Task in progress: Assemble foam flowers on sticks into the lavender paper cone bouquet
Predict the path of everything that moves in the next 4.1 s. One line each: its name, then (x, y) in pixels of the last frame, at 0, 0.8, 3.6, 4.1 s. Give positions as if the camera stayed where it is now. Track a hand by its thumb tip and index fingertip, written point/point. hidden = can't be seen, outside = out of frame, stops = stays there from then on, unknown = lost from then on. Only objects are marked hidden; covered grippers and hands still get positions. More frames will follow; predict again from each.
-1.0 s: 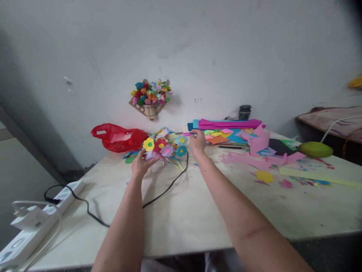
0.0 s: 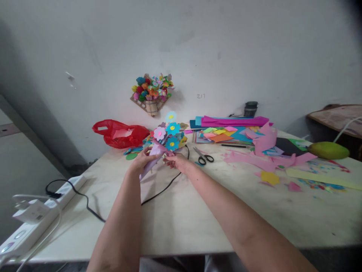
foam flower bouquet in lavender paper cone: (161, 145) (156, 142) (136, 135) (138, 138)
left hand: (159, 155)/(154, 148) (158, 148)/(157, 143) (141, 148)/(132, 147) (141, 149)/(130, 147)
right hand: (165, 158)/(165, 157) (152, 169)/(153, 167) (168, 148)/(167, 141) (166, 154)/(168, 143)

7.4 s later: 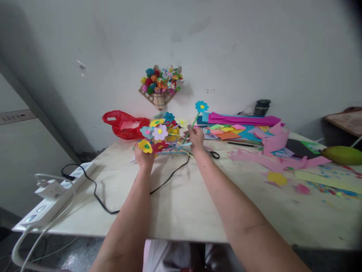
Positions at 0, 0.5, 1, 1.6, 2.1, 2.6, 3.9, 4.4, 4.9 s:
blue foam flower on green stick: (196, 119) (199, 112) (200, 113) (199, 108) (200, 107) (199, 113) (210, 113) (216, 114) (199, 118)
right hand: (189, 126)/(188, 130) (191, 121)/(190, 128) (192, 120)/(191, 124) (189, 116)/(190, 121) (189, 113)/(190, 120) (180, 122)/(181, 125) (191, 118)/(190, 121) (201, 118)/(199, 123) (182, 123)/(186, 132)

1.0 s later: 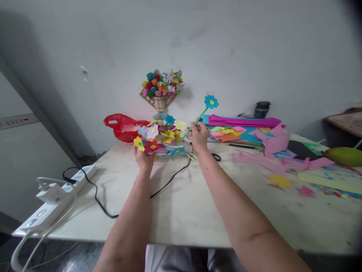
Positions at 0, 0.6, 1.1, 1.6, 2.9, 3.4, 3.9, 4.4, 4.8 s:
foam flower bouquet in lavender paper cone: (153, 139) (153, 142) (153, 143) (153, 143) (154, 143) (160, 138) (162, 139) stops
blue foam flower on green stick: (201, 116) (200, 111) (201, 110) (200, 116) (211, 115) (216, 117) (199, 120) (186, 127) (187, 125)
left hand: (154, 149)/(149, 143) (153, 150)/(148, 144) (151, 149)/(148, 144) (153, 147)/(148, 144) (156, 149)/(148, 141) (158, 148)/(149, 139) (161, 148)/(153, 142) stops
right hand: (192, 123)/(192, 126) (189, 118)/(191, 123) (190, 116)/(191, 123) (181, 124)/(182, 127) (191, 120)/(191, 124) (201, 120)/(199, 126) (183, 126)/(187, 134) (173, 131)/(180, 141) (175, 130)/(180, 139)

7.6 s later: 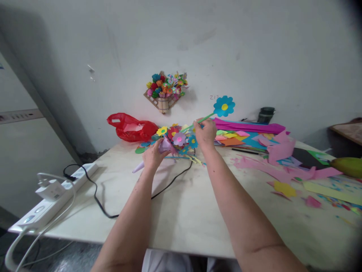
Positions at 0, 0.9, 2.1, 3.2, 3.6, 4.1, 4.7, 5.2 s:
blue foam flower on green stick: (209, 116) (198, 123) (191, 125) (193, 126) (192, 127) stops
right hand: (196, 122)/(195, 126) (186, 131)/(188, 134) (184, 129)/(186, 134) (188, 129)/(189, 130) (185, 131)/(187, 133) (186, 131)/(188, 128) stops

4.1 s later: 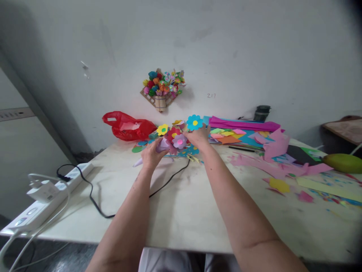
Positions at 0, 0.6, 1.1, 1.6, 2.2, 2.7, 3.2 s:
foam flower bouquet in lavender paper cone: (168, 141) (168, 141) (167, 142) (165, 140) (162, 136) (161, 134) (165, 142)
blue foam flower on green stick: (190, 126) (190, 127) (188, 128) (184, 127) (171, 116) (165, 112) (169, 120)
left hand: (168, 150)/(161, 138) (168, 150)/(161, 139) (168, 150)/(161, 139) (165, 149)/(157, 138) (160, 147)/(152, 139) (158, 145)/(152, 138) (165, 154)/(159, 142)
right hand: (183, 130)/(185, 126) (182, 131)/(184, 128) (183, 131)/(184, 126) (182, 134)/(185, 121) (197, 124)/(196, 122) (194, 133)/(191, 132) (183, 146)/(180, 144)

